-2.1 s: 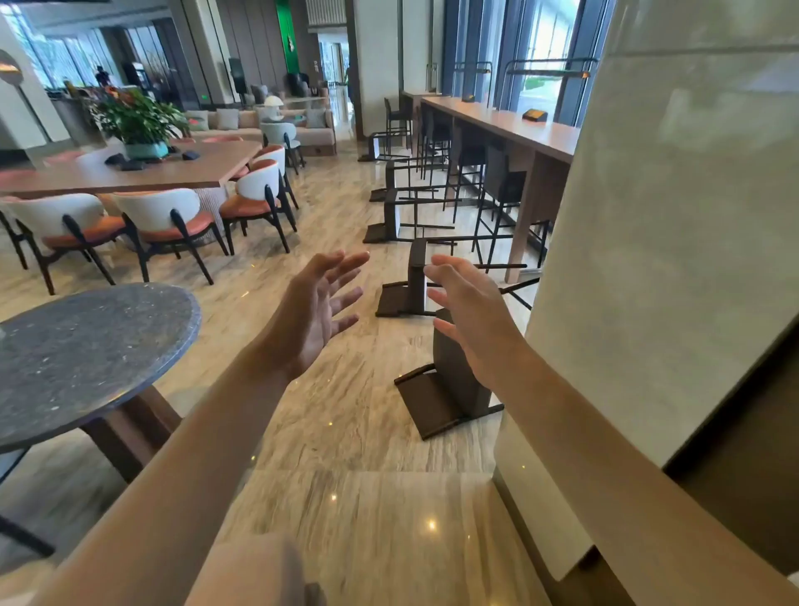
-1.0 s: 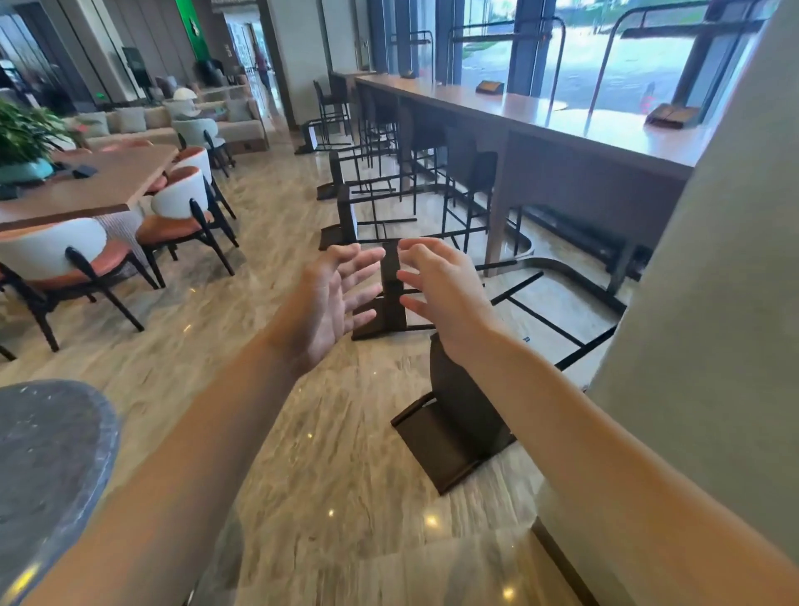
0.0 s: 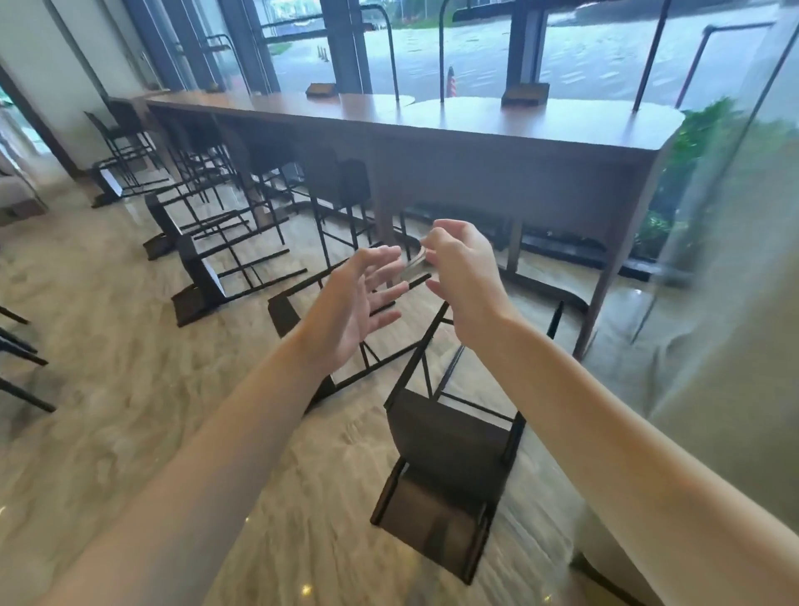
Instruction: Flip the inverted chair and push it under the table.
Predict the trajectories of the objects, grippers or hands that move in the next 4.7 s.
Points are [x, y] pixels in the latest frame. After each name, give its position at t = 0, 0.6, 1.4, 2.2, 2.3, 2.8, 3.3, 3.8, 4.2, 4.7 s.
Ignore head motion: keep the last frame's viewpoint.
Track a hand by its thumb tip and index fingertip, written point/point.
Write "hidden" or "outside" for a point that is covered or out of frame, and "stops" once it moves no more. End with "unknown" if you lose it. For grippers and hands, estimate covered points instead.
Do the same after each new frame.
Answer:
dark brown bar chair: [452, 440] [452, 440] [452, 440] [452, 440] [452, 440] [452, 440] [452, 440] [452, 440] [444, 480] [444, 474]
left hand: [389, 251]/[407, 250] [310, 218]/[341, 223] [366, 271]/[391, 277] [400, 382]/[412, 388] [398, 397]/[410, 403] [408, 465]/[415, 471] [412, 504]/[413, 505] [398, 514]/[394, 510] [394, 504]/[381, 499] [392, 503]/[386, 503]
right hand: [426, 235]/[429, 221] [359, 235]/[372, 222] [406, 270]/[410, 265] [431, 392]/[431, 387] [431, 412]/[431, 406] [426, 489]/[429, 486] [433, 527]/[439, 532] [448, 561]/[464, 565] [464, 563]/[483, 579] [464, 563]/[469, 575]

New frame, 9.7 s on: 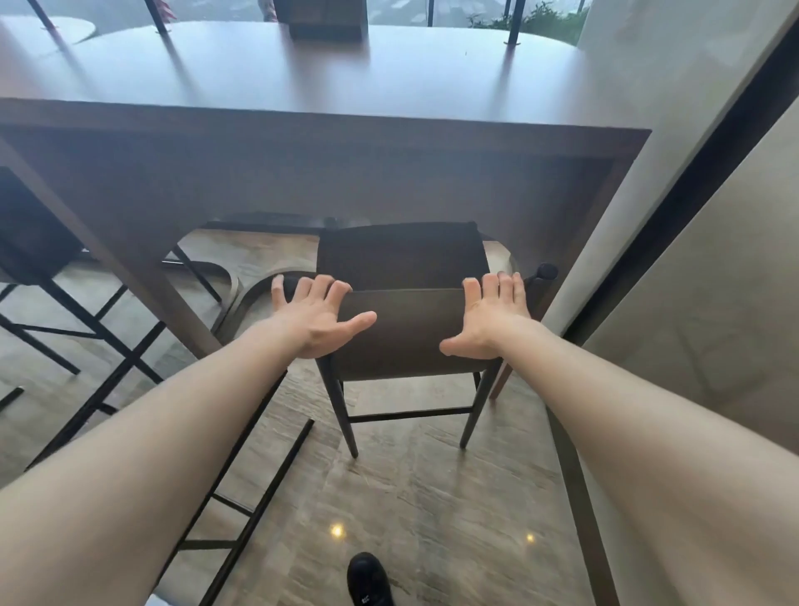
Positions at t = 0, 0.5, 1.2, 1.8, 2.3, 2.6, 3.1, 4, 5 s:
dark brown bar chair: [406, 306] [398, 289] [407, 275] [407, 273] [404, 275] [403, 279] [404, 279] [416, 253] [417, 248]
left hand: [370, 311]/[346, 288] [351, 280]/[339, 301] [331, 290]/[319, 298] [317, 326]/[302, 326] [321, 312]/[326, 330] [321, 319]/[325, 330] unknown
right hand: [441, 343]/[466, 282] [450, 348]/[467, 289] [484, 273]/[499, 275] [515, 301]/[526, 305] [507, 287]/[505, 310] [508, 306]/[509, 314] [493, 307]/[502, 312] [490, 270]/[496, 290] [497, 273]/[505, 280]

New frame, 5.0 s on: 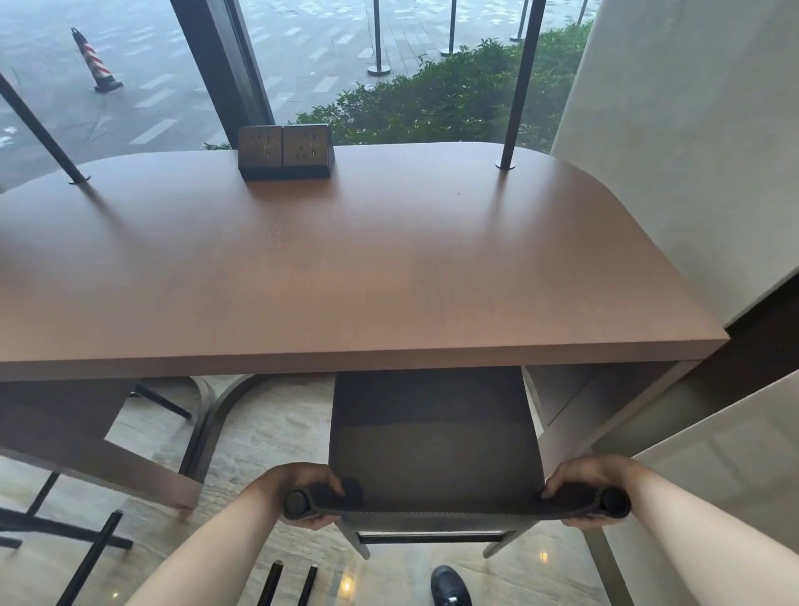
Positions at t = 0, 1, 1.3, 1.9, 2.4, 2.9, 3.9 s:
dark brown bar chair: [434, 444] [436, 462] [436, 462] [438, 472] [437, 462] [412, 408] [412, 408]
left hand: [341, 507]/[339, 511] [382, 462]/[382, 462] [435, 552]/[434, 488] [379, 561]/[396, 513] [373, 541]/[403, 499] outside unknown
right hand: [553, 512]/[564, 519] [508, 437]/[509, 437] [470, 516]/[479, 450] [506, 541]/[498, 519] [504, 522]/[496, 504] outside/[381, 569] unknown

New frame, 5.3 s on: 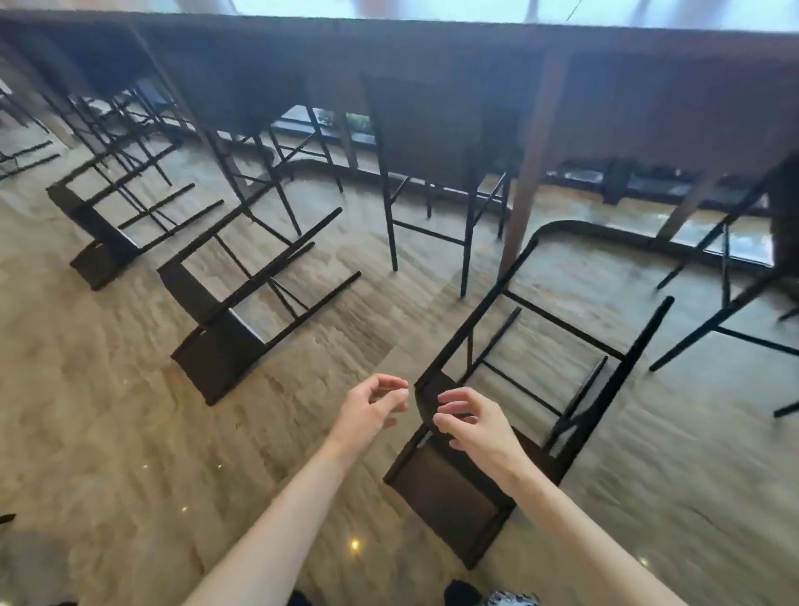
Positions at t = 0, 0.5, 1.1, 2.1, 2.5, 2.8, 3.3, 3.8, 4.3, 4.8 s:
dark brown bar chair: [499, 425] [499, 425] [499, 425] [483, 453] [484, 451] [488, 450] [494, 441] [526, 389] [544, 342] [570, 296]
left hand: [404, 390]/[408, 387] [379, 414]/[382, 415] [390, 442]/[390, 442] [414, 495]/[415, 495] [402, 476]/[395, 459] [408, 465]/[397, 460] [402, 459]/[390, 457] [399, 434]/[385, 437] [413, 378]/[404, 380] [478, 310]/[472, 298]
right hand: [431, 414]/[435, 400] [410, 437]/[422, 438] [404, 526]/[418, 535] [464, 548]/[479, 563] [475, 541]/[482, 554] [476, 542]/[482, 556] [474, 547]/[473, 563] [495, 543]/[498, 564] [574, 503]/[575, 523] [662, 389]/[686, 402]

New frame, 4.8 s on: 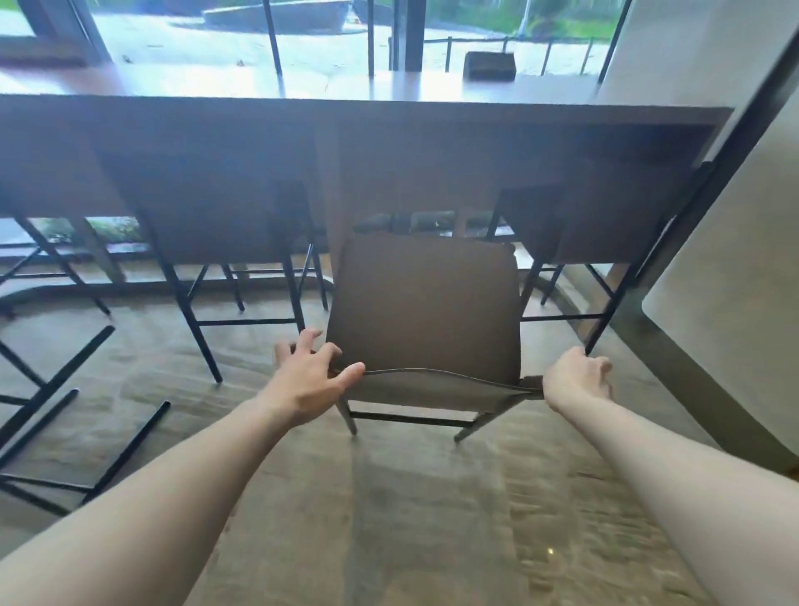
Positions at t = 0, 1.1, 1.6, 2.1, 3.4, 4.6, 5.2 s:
dark brown bar chair: [424, 325] [422, 233] [428, 224] [428, 191] hidden hidden hidden
left hand: [359, 361]/[343, 353] [341, 217]/[359, 209] [369, 235]/[363, 219] [361, 218]/[350, 227] unknown
right hand: [559, 359]/[576, 363] [504, 257]/[501, 226] [505, 240]/[494, 231] [502, 211]/[505, 229] unknown

